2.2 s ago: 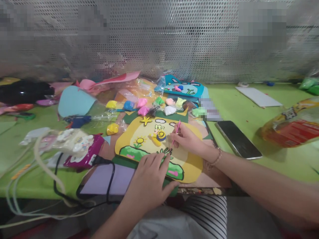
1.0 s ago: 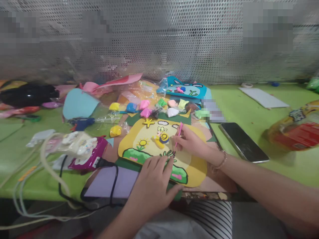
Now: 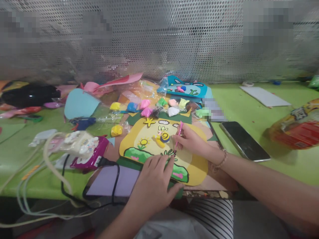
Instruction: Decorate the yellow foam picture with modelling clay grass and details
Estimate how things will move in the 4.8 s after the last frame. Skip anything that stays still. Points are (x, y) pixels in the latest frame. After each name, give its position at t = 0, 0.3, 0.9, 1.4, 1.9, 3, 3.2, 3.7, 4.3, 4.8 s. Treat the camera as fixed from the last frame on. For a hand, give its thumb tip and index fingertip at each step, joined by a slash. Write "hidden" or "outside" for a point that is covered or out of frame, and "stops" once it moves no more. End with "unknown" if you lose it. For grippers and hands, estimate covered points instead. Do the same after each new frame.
left hand: (182, 183)/(174, 159) (182, 184)/(174, 160) (182, 174)/(176, 153) (179, 175)/(173, 154) (179, 177)/(172, 156) (183, 180)/(175, 156) unknown
right hand: (172, 136)/(178, 136) (172, 137)/(178, 135) (173, 135)/(180, 134) (174, 136)/(179, 134) (173, 138)/(179, 137) (176, 140)/(181, 141) (178, 139)/(183, 140) (178, 139)/(184, 140) (175, 143)/(180, 142) (174, 143)/(178, 142)

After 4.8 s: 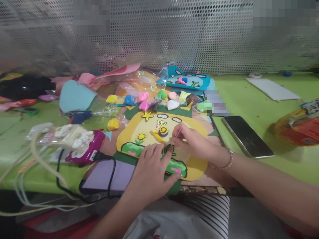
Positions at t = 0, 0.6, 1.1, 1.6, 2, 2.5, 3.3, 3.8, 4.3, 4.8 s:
pink clay sculpting tool: (178, 133) (181, 133) (182, 131) (182, 133) (181, 135) (182, 132) (187, 129) (183, 132) (183, 134) (181, 138)
left hand: (178, 171)/(172, 152) (178, 170)/(173, 149) (180, 169)/(173, 149) (179, 169)/(171, 150) (179, 168)/(171, 151) (179, 168)/(172, 150) (183, 165)/(174, 146) (179, 166)/(171, 147) (173, 176)/(170, 160) (168, 180)/(169, 166)
right hand: (172, 138)/(176, 137) (175, 137)/(178, 138) (177, 136)/(179, 137) (176, 139)/(177, 138) (175, 140)/(177, 139) (176, 138)/(178, 138) (180, 133)/(184, 134) (177, 138)/(180, 138) (177, 139)/(179, 140) (177, 142)/(179, 144)

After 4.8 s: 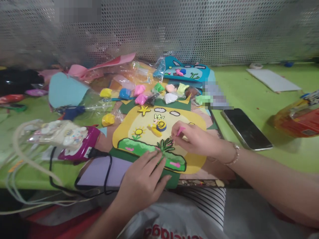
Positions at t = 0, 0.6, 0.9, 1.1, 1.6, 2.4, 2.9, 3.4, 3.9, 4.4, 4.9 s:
pink clay sculpting tool: (179, 132) (178, 134) (179, 134) (177, 135) (175, 138) (176, 139) (176, 142) (177, 138) (180, 133) (180, 133) (177, 134)
left hand: (166, 174)/(167, 161) (167, 175)/(166, 162) (167, 175)/(166, 162) (168, 175)/(166, 162) (168, 174)/(167, 162) (168, 174)/(167, 162) (168, 174)/(167, 161) (168, 174)/(166, 161) (172, 177)/(168, 159) (174, 177)/(168, 155) (174, 176)/(166, 151)
right hand: (174, 137)/(177, 139) (175, 137)/(177, 138) (173, 140)/(176, 141) (169, 143)/(172, 144) (168, 145)/(170, 146) (168, 144)/(171, 146) (168, 147)/(170, 149) (169, 145)/(171, 145) (171, 138)/(174, 138) (172, 138)/(175, 140) (171, 140)/(172, 140)

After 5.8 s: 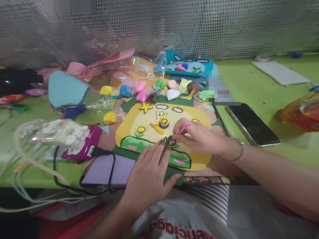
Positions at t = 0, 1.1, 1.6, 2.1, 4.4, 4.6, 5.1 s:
pink clay sculpting tool: (182, 129) (182, 130) (191, 120) (199, 111) hidden (243, 91) (207, 113)
yellow foam picture: (163, 135) (163, 135) (165, 136) (180, 128) (174, 130) stops
dark green sheet: (126, 153) (126, 153) (127, 156) (152, 168) (185, 176) (201, 178) (201, 178)
left hand: (178, 173)/(170, 148) (178, 173)/(170, 148) (181, 179)/(173, 152) (216, 185)/(203, 150) (163, 158)/(161, 139) (170, 169)/(169, 144) (189, 197)/(192, 168)
right hand: (176, 135)/(178, 136) (177, 136)/(179, 137) (181, 126)/(183, 128) (188, 117)/(192, 118) unknown

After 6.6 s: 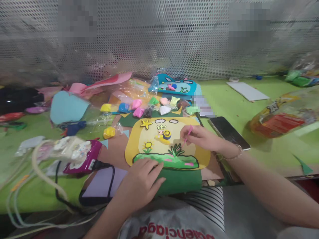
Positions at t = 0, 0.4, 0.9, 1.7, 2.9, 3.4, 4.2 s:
pink clay sculpting tool: (188, 134) (188, 136) (178, 139) (172, 143) (180, 144) (177, 144) (173, 145)
left hand: (162, 177)/(163, 166) (161, 181)/(163, 169) (160, 185)/(163, 169) (165, 184)/(161, 168) (168, 183)/(161, 158) stops
right hand: (185, 137)/(185, 140) (184, 140)/(182, 145) (173, 143)/(169, 149) (169, 147)/(165, 153) (167, 147)/(167, 150) (166, 148)/(168, 151) (166, 147)/(165, 152)

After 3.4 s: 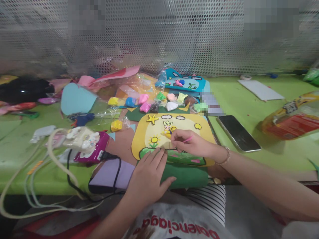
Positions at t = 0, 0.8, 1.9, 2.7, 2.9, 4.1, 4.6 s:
pink clay sculpting tool: (184, 140) (180, 141) (190, 136) (197, 132) (202, 127) (193, 131) (196, 127)
left hand: (173, 177)/(167, 154) (173, 177)/(167, 154) (160, 151)/(162, 144) (138, 138)/(136, 136) (111, 138)/(113, 139) (182, 163)/(176, 153) (183, 165)/(182, 144)
right hand: (173, 144)/(175, 146) (173, 143)/(171, 147) (176, 137)/(175, 137) (182, 133)/(180, 132) (184, 128)/(184, 128) (179, 133)/(185, 141) (181, 128)/(187, 137)

